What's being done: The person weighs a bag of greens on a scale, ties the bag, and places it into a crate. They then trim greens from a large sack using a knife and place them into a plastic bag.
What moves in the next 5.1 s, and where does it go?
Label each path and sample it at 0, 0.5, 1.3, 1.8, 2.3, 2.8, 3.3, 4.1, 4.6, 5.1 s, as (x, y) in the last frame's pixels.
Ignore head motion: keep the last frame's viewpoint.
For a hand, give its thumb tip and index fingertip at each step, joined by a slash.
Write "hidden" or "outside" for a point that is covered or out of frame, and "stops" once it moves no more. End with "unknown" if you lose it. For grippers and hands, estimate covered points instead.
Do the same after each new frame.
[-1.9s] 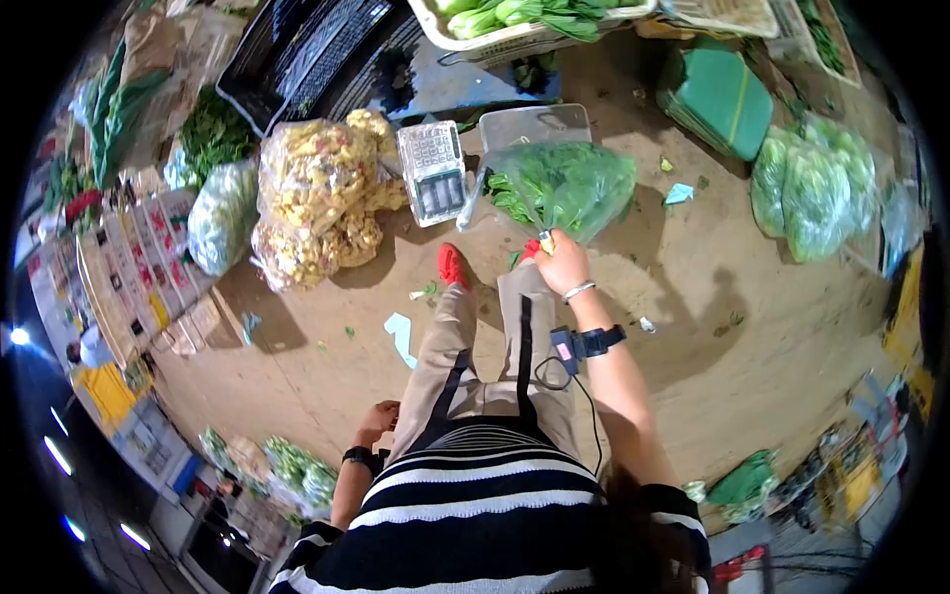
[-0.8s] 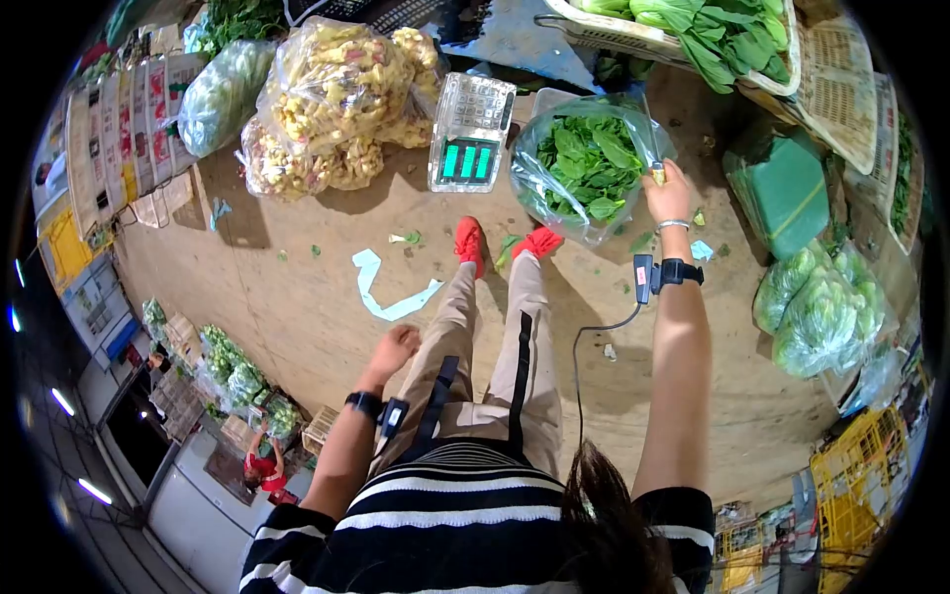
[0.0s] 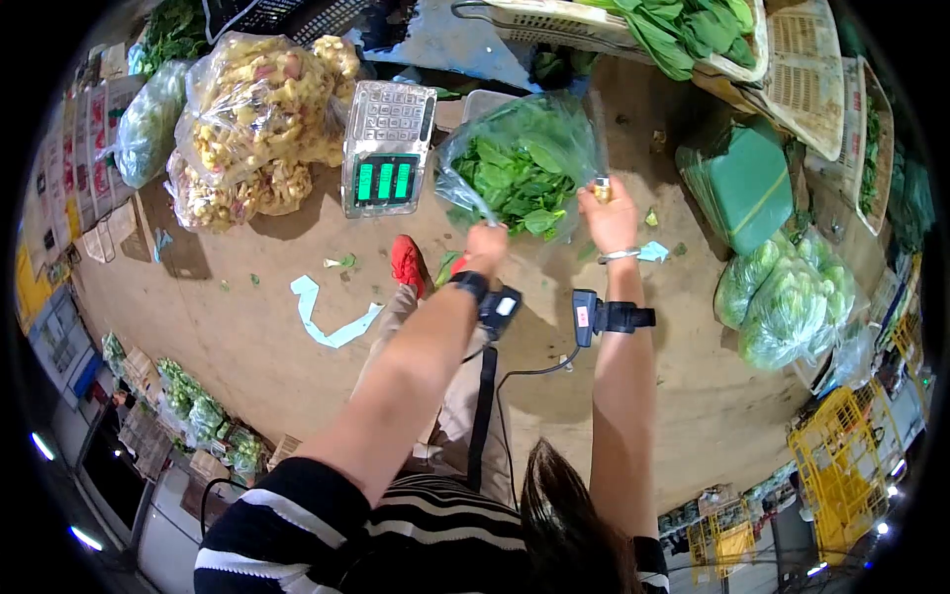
knife with a yellow handle: (600, 156) (636, 184) (626, 235) (404, 341) (211, 271) (125, 229) (93, 193) (96, 268) (72, 272) hidden
left hand: (491, 220)/(496, 225) (467, 193)/(471, 186) (418, 252)/(420, 252) (288, 395)/(287, 392) (241, 410)/(249, 407) (173, 375)/(179, 376) (40, 349)/(39, 341) unknown
right hand: (586, 187)/(593, 188) (604, 210)/(611, 211) (589, 261)/(597, 257) (406, 370)/(406, 358) (359, 327)/(364, 327) (131, 245)/(137, 244) (103, 219)/(104, 212) (105, 283)/(107, 288) (77, 277)/(79, 277) unknown

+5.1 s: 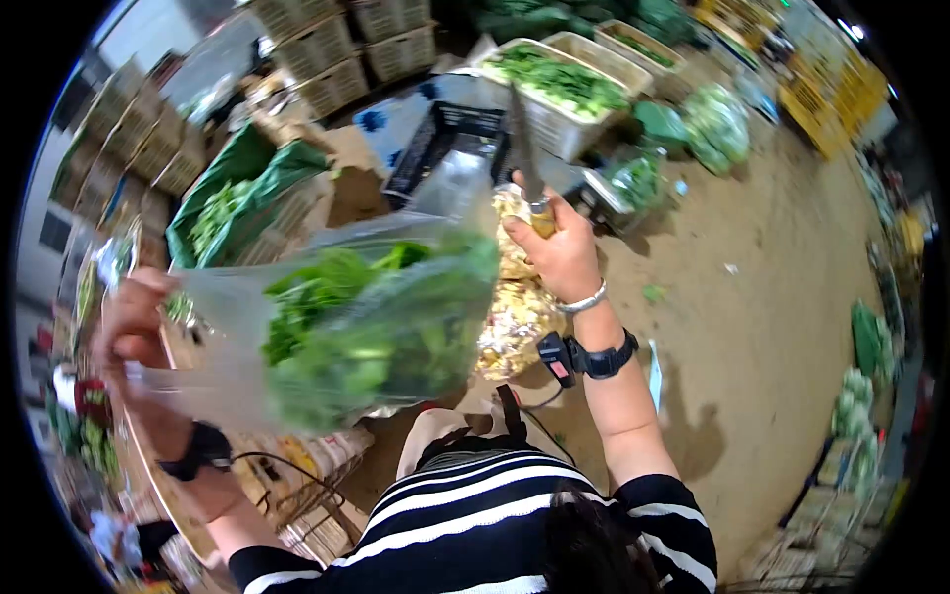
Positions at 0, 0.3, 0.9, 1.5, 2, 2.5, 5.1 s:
large clear bag of leafy greens: (635, 178) (635, 178) (635, 178) (635, 178) (624, 158) (633, 158) (583, 75)
smaller clear bag of leafy greens: (364, 327) (562, 290) (695, 237) (712, 204) (711, 207) (720, 188) (639, 154)
knife with a yellow handle: (528, 166) (651, 319) (728, 266) (755, 237) (761, 231) (756, 208) (678, 131)
left hand: (131, 363)/(158, 326) (531, 292)/(523, 269) (723, 262)/(727, 255) (651, 158)/(640, 165) (645, 135)/(637, 148) (659, 138)/(649, 148) (581, 29)/(580, 32)
right hand: (512, 225)/(521, 198) (642, 304)/(646, 295) (719, 267)/(714, 261) (748, 236)/(748, 237) (753, 231)/(754, 232) (751, 203)/(752, 204) (683, 140)/(683, 140)

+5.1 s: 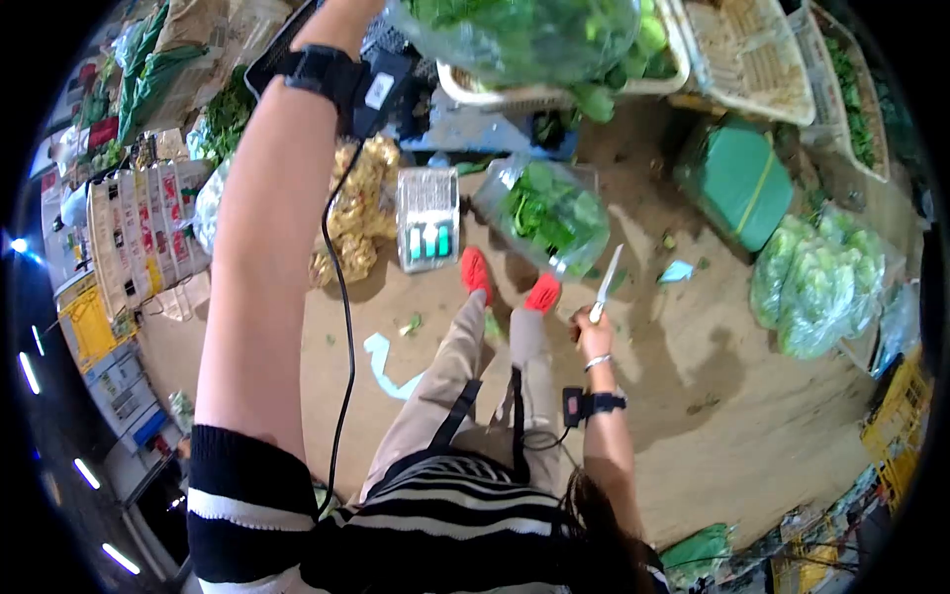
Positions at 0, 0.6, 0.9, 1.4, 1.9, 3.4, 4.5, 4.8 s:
large clear bag of leafy greens: (512, 33) (505, 7) (526, 6) outside (547, 13) (541, 20) stops
smaller clear bag of leafy greens: (546, 215) (546, 215) (546, 215) (546, 215) (546, 215) (551, 245) (551, 236) (553, 224)
knife with a yellow handle: (606, 285) outside outside outside outside (611, 257) (641, 247) (672, 210)
handful of leafy greens: hidden hidden hidden outside outside (567, 259) hidden hidden
left hand: outside outside (593, 25)/outside (566, 31)/(583, 16) outside (553, 269)/(543, 260) (555, 276)/(550, 280) (559, 222)/(554, 219)
right hand: (578, 309)/(582, 307) outside (703, 17)/(718, 20) (717, 24)/(728, 24) (713, 17)/(721, 17) (617, 285)/(621, 278) (645, 232)/(649, 236) (667, 203)/(675, 204)

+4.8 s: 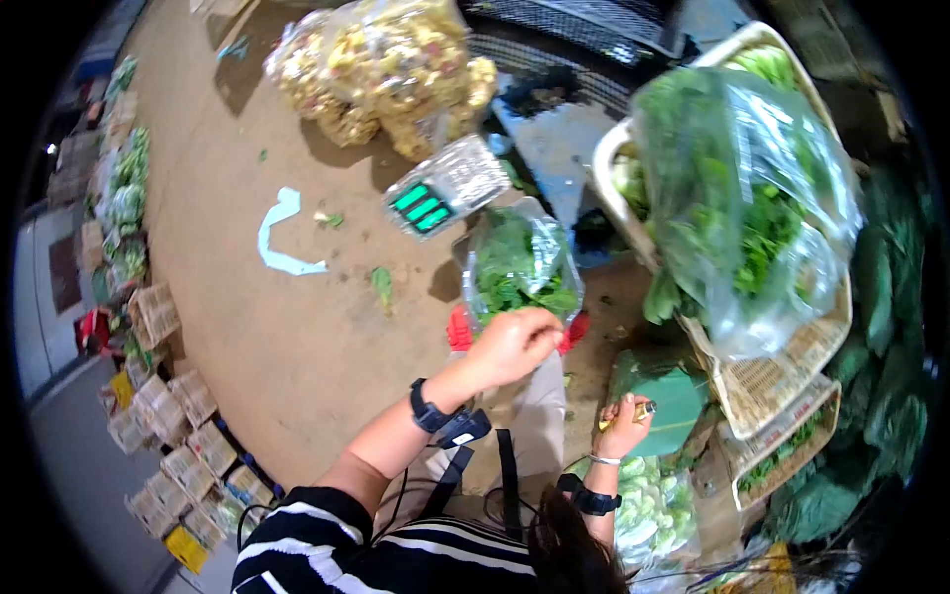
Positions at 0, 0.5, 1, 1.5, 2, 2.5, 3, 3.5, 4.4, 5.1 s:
knife with a yellow handle: (635, 413) (741, 348) (750, 267) (754, 282) stops
left hand: (558, 334)/(555, 323) (637, 287)/(633, 282) (575, 376)/(575, 368) (637, 459)/(644, 452) (597, 552)/(603, 548) outside (476, 587)/(484, 581) (344, 499)/(343, 489) (397, 496)/(403, 493) (392, 526)/(398, 527)
right hand: (631, 391)/(634, 396) (706, 357)/(716, 360) (720, 299)/(735, 302) (591, 449)/(592, 434) (571, 514)/(577, 496) (550, 563)/(555, 552) (484, 558)/(484, 545) (570, 482)/(577, 481) (365, 461)/(372, 452) (401, 462)/(408, 452)

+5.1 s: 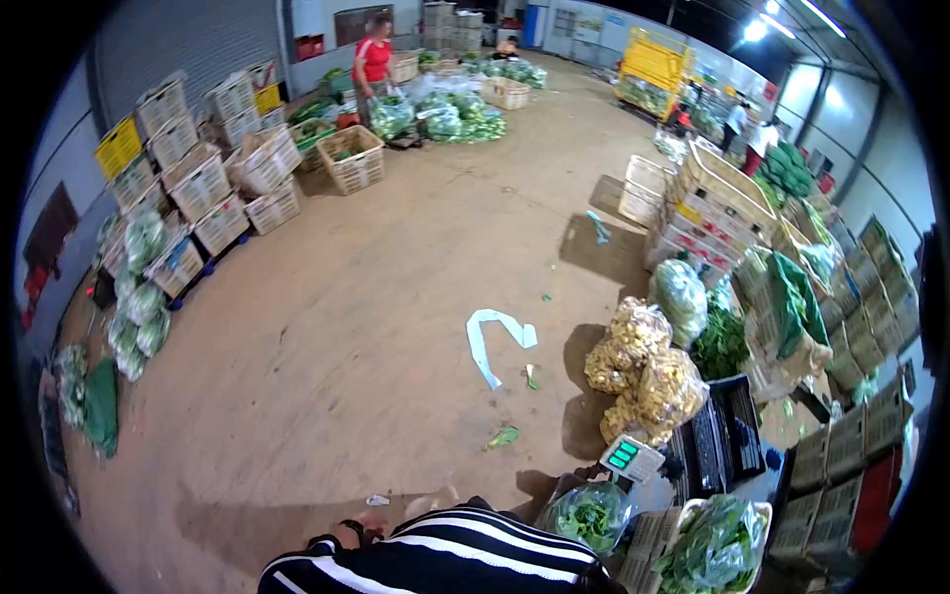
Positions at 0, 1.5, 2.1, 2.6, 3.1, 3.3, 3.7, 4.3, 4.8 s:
smaller clear bag of leafy greens: (589, 517) (589, 517) (589, 517) (589, 517) (589, 517) (589, 517) (589, 517) (603, 504) (609, 500)
left hand: (385, 519)/(382, 524) (557, 478)/(554, 478) (599, 429)/(589, 430) (616, 457)/(610, 457) (619, 498)/(614, 496) (613, 489)/(608, 487) (601, 479)/(608, 479) (637, 491)/(637, 492) (649, 457)/(648, 461)
right hand: (594, 503)/(591, 504) (573, 548)/(568, 550) (583, 522)/(579, 525) (581, 543)/(579, 544) (587, 565)/(586, 564) (571, 552)/(570, 551) (576, 547)/(561, 549) (607, 529)/(608, 529) (602, 556)/(600, 555)

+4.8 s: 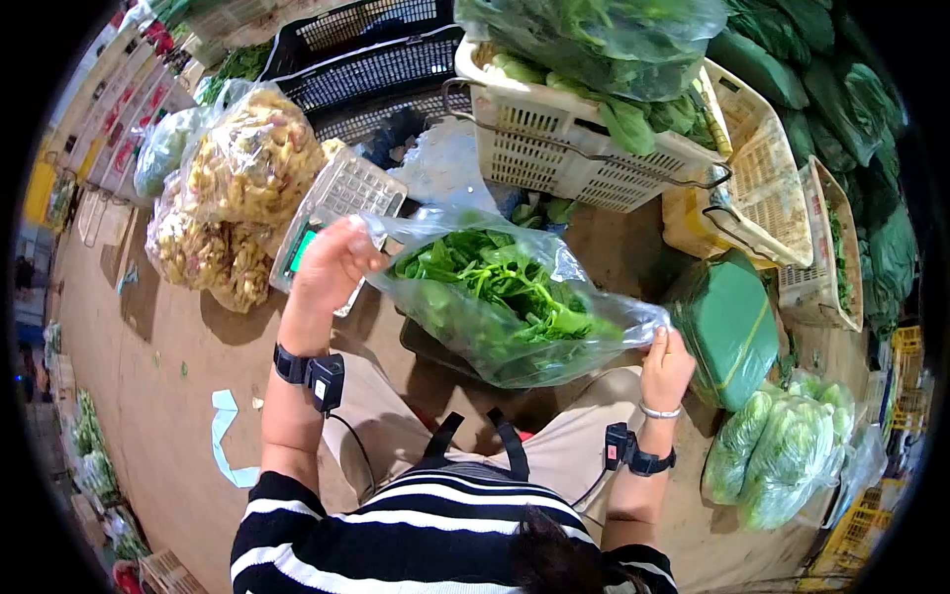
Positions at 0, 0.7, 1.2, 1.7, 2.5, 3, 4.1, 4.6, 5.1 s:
smaller clear bag of leafy greens: (497, 297) (497, 309) (482, 331) (473, 337) (492, 333) (489, 336) (501, 322) (500, 319) (522, 309)
left hand: (359, 234)/(374, 235) (540, 357)/(544, 345) (470, 367)/(496, 351) (442, 395)/(480, 380) (518, 395)/(504, 366) (473, 326)/(462, 322) (419, 269)/(427, 288) (408, 262)/(432, 281) (532, 298)/(519, 278)
right hand: (660, 333)/(653, 334) (593, 384)/(573, 382) (548, 350)/(548, 315) (476, 356)/(465, 312) (505, 322)/(516, 325) (498, 373)/(496, 365) (573, 341)/(577, 336) (588, 332)/(576, 339) (513, 263)/(506, 243)

